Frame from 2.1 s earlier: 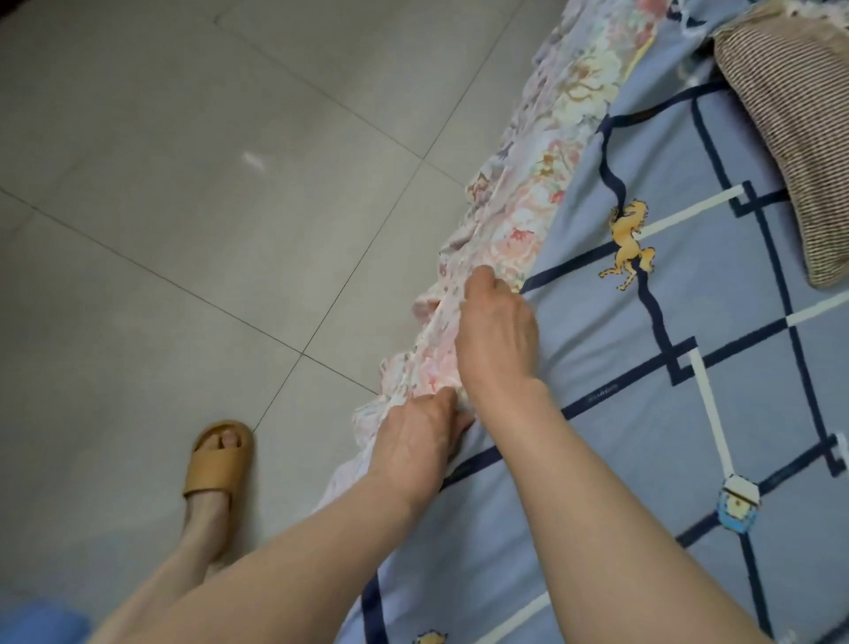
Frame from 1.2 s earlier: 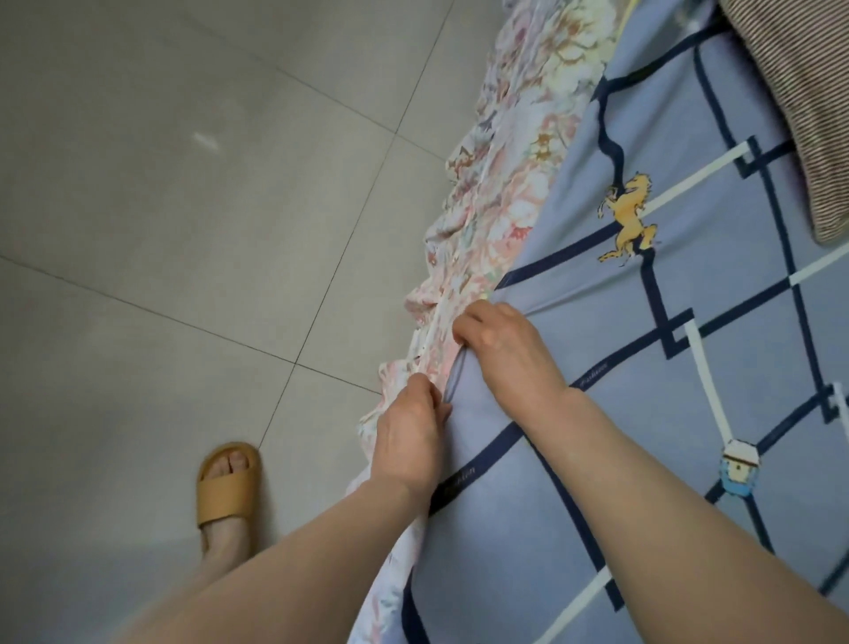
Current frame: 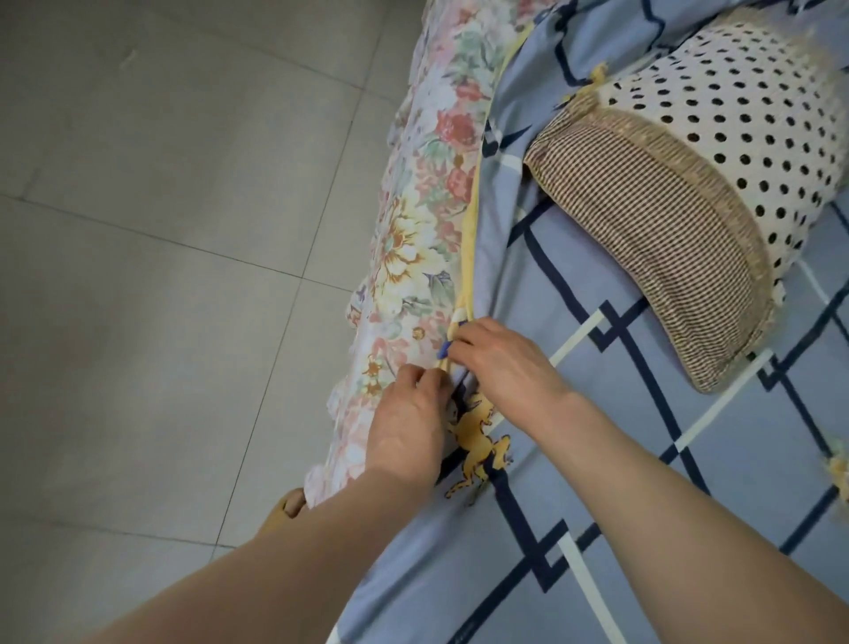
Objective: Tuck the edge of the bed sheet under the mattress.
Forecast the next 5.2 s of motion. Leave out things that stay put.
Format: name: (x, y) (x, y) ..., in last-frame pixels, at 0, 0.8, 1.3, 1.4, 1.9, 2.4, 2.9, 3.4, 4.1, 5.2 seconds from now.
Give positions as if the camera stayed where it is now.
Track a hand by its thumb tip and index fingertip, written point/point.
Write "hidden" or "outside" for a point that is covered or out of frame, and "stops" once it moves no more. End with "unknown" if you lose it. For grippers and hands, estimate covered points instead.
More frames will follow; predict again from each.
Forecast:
blue patterned bed sheet: (624, 378) (605, 356) (590, 337) (593, 310) (590, 316) (543, 236) (562, 172) (574, 62) outside outside
left hand: (430, 410)/(438, 400) (402, 326)/(396, 345) (383, 257)/(399, 229) (410, 192)/(451, 164) (453, 145)/(476, 158) (438, 93)/(437, 102) (510, 5)/(526, 17) outside outside outside
right hand: (480, 364)/(456, 358) (429, 291)/(406, 288) (411, 241)/(409, 201) (447, 200)/(465, 155) (474, 182)/(480, 182) (418, 118)/(408, 106) (511, 46)/(514, 31) (462, 23)/(462, 8) outside outside

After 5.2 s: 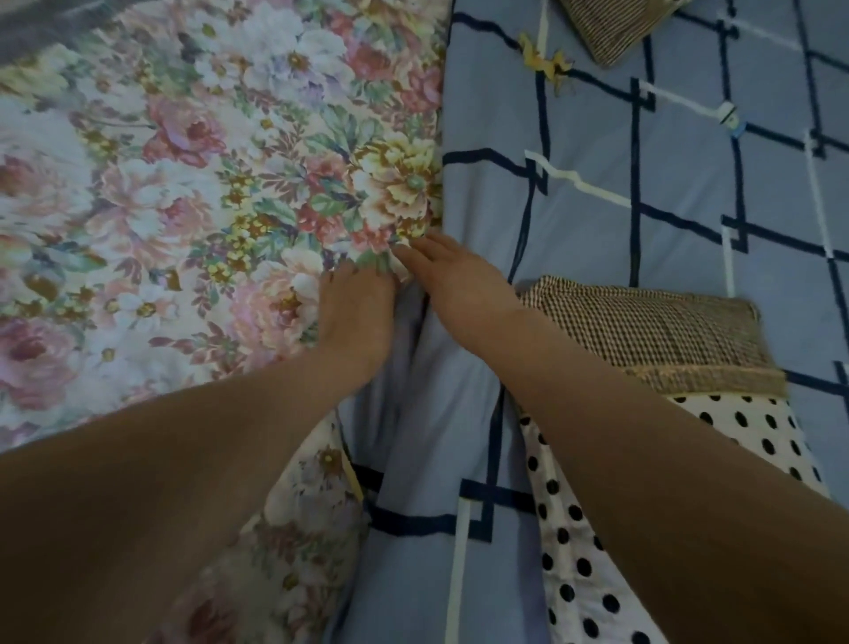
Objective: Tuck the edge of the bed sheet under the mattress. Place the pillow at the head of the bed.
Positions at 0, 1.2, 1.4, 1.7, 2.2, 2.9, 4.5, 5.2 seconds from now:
blue patterned bed sheet: (610, 232) (549, 226) (546, 236) (507, 235) (481, 232) (146, 125) (80, 161) (514, 156)
left hand: (384, 283)/(389, 288) (368, 409)/(370, 406) (364, 326)/(364, 286) (326, 273)/(319, 227) (305, 298)/(305, 290) outside outside (354, 258)/(423, 241)
right hand: (440, 279)/(408, 250) (413, 362)/(410, 357) (407, 304)/(382, 268) (362, 289)/(362, 289) (341, 274)/(336, 276) outside outside (440, 358)/(481, 261)

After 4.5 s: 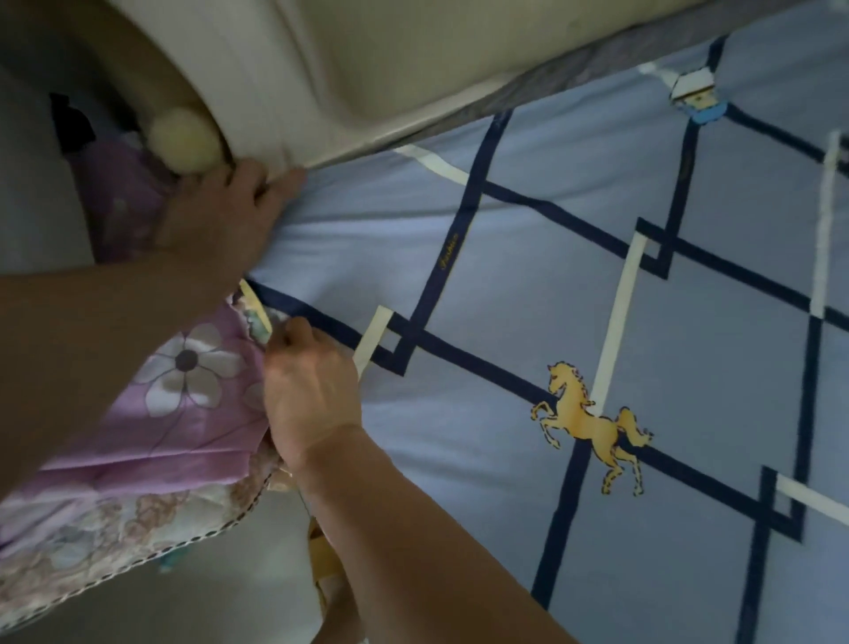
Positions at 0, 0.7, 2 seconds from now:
blue patterned bed sheet: (584, 345) outside outside
left hand: (247, 211)/(282, 162) outside outside
right hand: (299, 357)/(291, 367) outside outside

